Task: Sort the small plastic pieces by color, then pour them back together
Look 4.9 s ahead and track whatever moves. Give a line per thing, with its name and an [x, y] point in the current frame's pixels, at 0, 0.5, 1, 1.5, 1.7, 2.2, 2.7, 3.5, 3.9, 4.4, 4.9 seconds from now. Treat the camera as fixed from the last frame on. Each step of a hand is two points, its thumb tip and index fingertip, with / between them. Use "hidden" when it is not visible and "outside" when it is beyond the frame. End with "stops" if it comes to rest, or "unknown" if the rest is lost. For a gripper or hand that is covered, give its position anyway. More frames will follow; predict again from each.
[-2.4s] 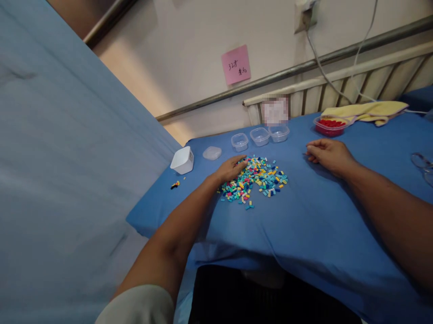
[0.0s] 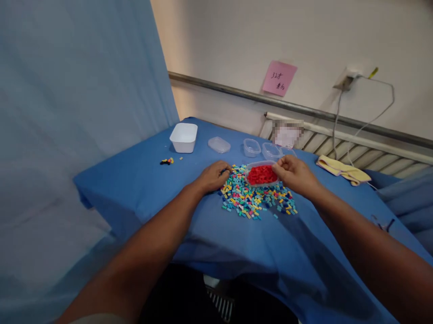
large clear plastic container: [262, 175] [255, 174] [279, 170] [283, 180] [273, 175] [245, 164] [251, 161] [305, 160] [304, 163] stops
pile of small multicolored plastic pieces: [254, 193] [254, 193] [254, 193] [254, 193] [254, 193] [254, 193] [254, 193] [254, 193] [254, 193] [254, 193] [263, 190]
left hand: [227, 173]/[231, 174] [230, 172]/[233, 176] [231, 171]/[233, 175] [231, 170]/[233, 176] [230, 169]/[232, 174] [222, 159]/[227, 166] [222, 159]/[228, 164] [228, 159]/[234, 160] [226, 159]/[228, 162] [231, 159]/[228, 166] [272, 170]/[260, 173]
right hand: [270, 166]/[278, 170] [264, 168]/[270, 168] [288, 166]/[292, 166] [294, 175]/[301, 177] [283, 170]/[288, 170] [248, 159]/[254, 157] [256, 156]/[261, 154] [317, 160]/[321, 167] [310, 162]/[313, 167] [315, 175]/[317, 177] [316, 177]/[315, 178]

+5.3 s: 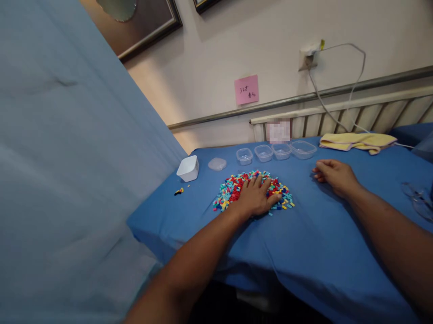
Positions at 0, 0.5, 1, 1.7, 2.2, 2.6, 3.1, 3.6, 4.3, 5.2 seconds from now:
pile of small multicolored plastic pieces: [253, 192] [255, 197] [252, 197] [248, 194] [244, 193] [250, 198] [250, 198] [249, 198] stops
left hand: [283, 195]/[270, 179] [247, 192]/[243, 181] [249, 175]/[243, 170] [288, 197]/[269, 179] [276, 197]/[274, 193] [231, 191]/[232, 186] [224, 175]/[231, 185] [226, 171]/[229, 181] [240, 169]/[252, 178] [269, 177]/[268, 178]

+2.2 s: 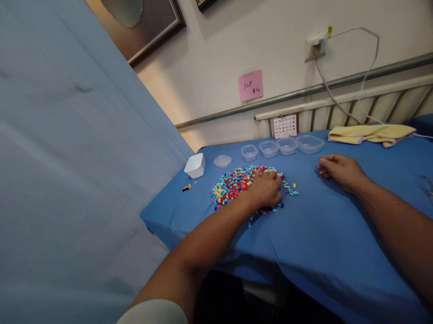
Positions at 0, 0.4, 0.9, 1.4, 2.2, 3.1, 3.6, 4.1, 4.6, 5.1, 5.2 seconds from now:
pile of small multicolored plastic pieces: [248, 188] [253, 193] [254, 193] [253, 193] [252, 194] [252, 196] [252, 194] [260, 197] [252, 197] stops
left hand: [279, 192]/[278, 188] [235, 186]/[237, 181] [229, 170]/[236, 180] [230, 167]/[234, 177] [243, 165]/[256, 173] [273, 172]/[273, 173] [254, 186]/[254, 189] [298, 167]/[285, 171] [273, 186]/[271, 184] [246, 195]/[251, 186] [245, 200]/[249, 185]

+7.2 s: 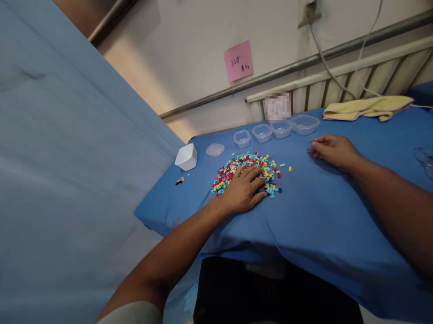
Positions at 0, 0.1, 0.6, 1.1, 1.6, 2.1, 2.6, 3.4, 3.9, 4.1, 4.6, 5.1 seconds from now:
pile of small multicolored plastic pieces: [246, 176] [246, 176] [249, 175] [250, 176] [252, 177] [252, 177] [251, 178] [246, 179] [250, 178] [249, 180] [250, 182] [247, 185]
left hand: [267, 194]/[265, 183] [259, 183]/[258, 178] [227, 169]/[230, 167] [221, 158]/[228, 167] [257, 151]/[255, 160] [265, 171]/[259, 161] [239, 167]/[236, 159] [256, 185]/[250, 172] [223, 168]/[218, 166] [231, 160]/[235, 157] [228, 156]/[234, 157] [230, 141]/[245, 153]
right hand: [310, 145]/[309, 146] [310, 145]/[309, 146] [309, 145]/[309, 145] [310, 146]/[310, 146] [311, 145]/[310, 146] [310, 146]/[310, 147] [310, 146]/[309, 148] [308, 151]/[309, 150] [275, 165]/[276, 161] [255, 159]/[257, 162] [253, 153]/[258, 152] [243, 139]/[242, 150]

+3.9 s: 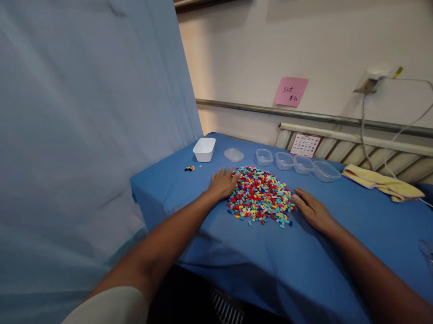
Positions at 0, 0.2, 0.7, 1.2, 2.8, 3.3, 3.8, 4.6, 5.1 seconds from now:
pile of small multicolored plastic pieces: [260, 195] [261, 196] [258, 199] [256, 201] [255, 196] [252, 196] [250, 198] [262, 193] [258, 193]
left hand: [240, 174]/[232, 170] [254, 171]/[253, 169] [248, 165]/[250, 169] [259, 154]/[264, 170] unknown
right hand: [292, 194]/[290, 191] [279, 181]/[274, 184] [275, 174]/[274, 174] [270, 157]/[261, 165] [261, 203]/[261, 187] [253, 185]/[252, 170] [246, 188]/[244, 190] [273, 211]/[272, 195] [265, 189]/[273, 176]

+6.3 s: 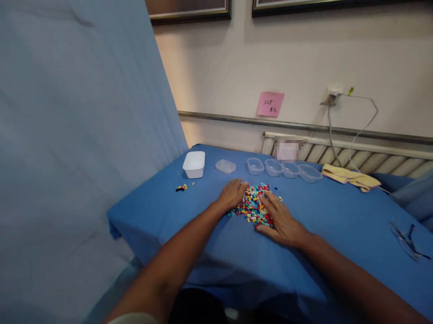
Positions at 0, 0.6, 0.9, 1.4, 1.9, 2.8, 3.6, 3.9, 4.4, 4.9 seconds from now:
pile of small multicolored plastic pieces: [254, 204] [255, 208] [259, 212] [258, 209] [258, 209] [257, 205] [258, 199] [258, 200] [252, 197] [257, 204]
left hand: [247, 183]/[245, 184] [246, 179]/[247, 183] [260, 194]/[261, 189] [248, 182]/[250, 186] [261, 198]/[260, 189] [252, 199]/[247, 187] [279, 215]/[273, 197] [288, 222]/[282, 206] [285, 199]/[280, 197] [277, 188]/[277, 189]
right hand: [258, 227]/[258, 198] [262, 191]/[262, 182] [260, 188]/[256, 184] [256, 181]/[255, 184] [258, 206]/[254, 193] [277, 190]/[272, 185] [317, 186]/[306, 190] [316, 187]/[305, 191] [312, 187]/[303, 191] [311, 188]/[303, 193]

